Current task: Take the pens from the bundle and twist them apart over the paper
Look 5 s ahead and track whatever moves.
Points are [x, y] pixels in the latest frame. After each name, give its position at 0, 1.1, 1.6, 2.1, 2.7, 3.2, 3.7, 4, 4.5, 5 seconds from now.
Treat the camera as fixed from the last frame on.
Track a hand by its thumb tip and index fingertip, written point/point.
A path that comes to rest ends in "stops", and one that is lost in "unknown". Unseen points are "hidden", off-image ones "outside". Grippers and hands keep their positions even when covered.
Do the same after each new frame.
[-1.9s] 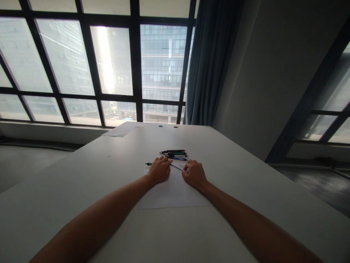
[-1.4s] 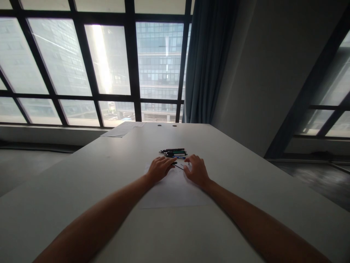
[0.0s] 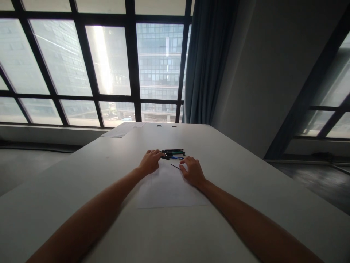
green pen: [162, 156] [161, 166] [161, 166] [162, 159] [163, 161] [164, 159] [167, 162] [167, 166] stops
thin pen refill: [176, 167] [176, 167] [176, 168] [177, 160] [174, 161] [175, 159] [178, 160] [175, 163] stops
left hand: [157, 159]/[166, 157] [160, 166]/[163, 163] [159, 166]/[162, 166] [159, 162]/[162, 160] [161, 163]/[164, 162] [162, 163]/[167, 155] [166, 166]/[171, 160] [164, 168]/[170, 164] stops

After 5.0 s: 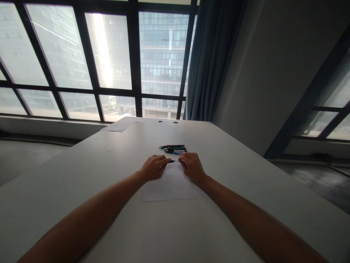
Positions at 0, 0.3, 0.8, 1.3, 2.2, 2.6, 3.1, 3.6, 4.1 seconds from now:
right hand: [181, 159]/[179, 162] [179, 160]/[178, 163] [178, 163]/[177, 163] [187, 159]/[183, 156] [186, 156]/[185, 156] [182, 160]/[180, 159] [179, 161]/[178, 161] stops

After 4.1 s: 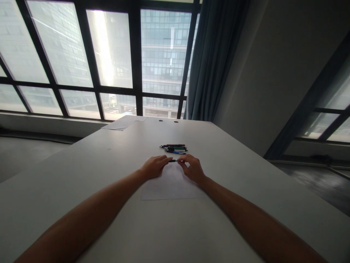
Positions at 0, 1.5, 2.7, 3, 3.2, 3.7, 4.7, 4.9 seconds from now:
green pen: [172, 161] [172, 162] [173, 163] [173, 163] [173, 163] [174, 159] [186, 162] [184, 163]
left hand: [166, 164]/[172, 159] [167, 165]/[174, 160] [168, 165]/[174, 161] [167, 165]/[174, 161] [168, 165]/[174, 161] [169, 162]/[170, 159] [167, 162]/[167, 164] [167, 163]/[167, 164]
right hand: [179, 162]/[178, 162] [175, 166]/[176, 162] [176, 164]/[176, 164] [176, 164]/[176, 164] [176, 163]/[178, 167] [178, 159]/[177, 154] [175, 169]/[183, 168] [174, 170]/[179, 165]

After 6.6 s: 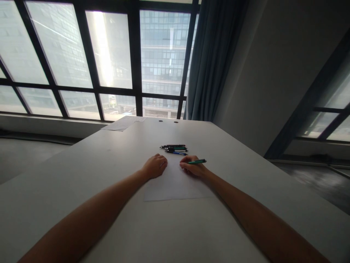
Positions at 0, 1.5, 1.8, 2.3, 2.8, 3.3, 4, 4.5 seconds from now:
green pen: [194, 162] [177, 161] [193, 157] [215, 156] [217, 158] [219, 161] stops
blue and black pen: [177, 153] [177, 153] [177, 153] [177, 153] [177, 153] [176, 151] [168, 153] [173, 157]
left hand: [167, 163]/[168, 165] [173, 172]/[177, 165] [172, 170]/[173, 165] [168, 165]/[165, 165] [167, 165]/[165, 164] [166, 162]/[166, 164] [165, 155]/[167, 152] [168, 162]/[174, 160]
right hand: [180, 164]/[181, 164] [181, 157]/[179, 151] [193, 146]/[192, 142] [214, 159]/[213, 155] [205, 154]/[205, 152] [184, 156]/[181, 153] [175, 163]/[173, 156] [182, 159]/[180, 152]

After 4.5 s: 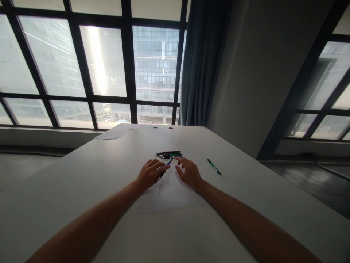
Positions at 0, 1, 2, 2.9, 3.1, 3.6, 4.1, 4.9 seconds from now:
blue and black pen: [166, 167] [167, 170] [164, 167] [167, 167] [167, 167] [168, 171] [171, 173] [164, 168]
left hand: [163, 171]/[170, 168] [167, 174]/[168, 169] [157, 162]/[158, 171] [159, 169]/[162, 169] [159, 169]/[163, 168] [163, 178]/[169, 171] [168, 179]/[173, 173] [164, 170]/[166, 168]
right hand: [177, 167]/[175, 159] [180, 163]/[177, 164] [172, 168]/[176, 173] [178, 167]/[174, 165] [178, 167]/[174, 166] [178, 167]/[175, 166] [176, 170]/[173, 168] [184, 170]/[179, 168]

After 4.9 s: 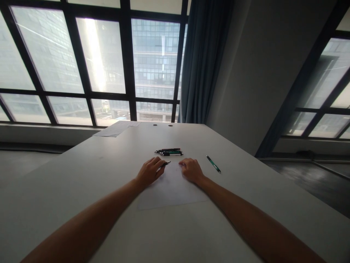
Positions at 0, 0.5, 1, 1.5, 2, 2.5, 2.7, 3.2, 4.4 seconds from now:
right hand: [184, 166]/[179, 165] [171, 168]/[172, 160] [172, 167]/[170, 166] [172, 166]/[172, 171] [176, 160]/[176, 168] [174, 163]/[174, 169] stops

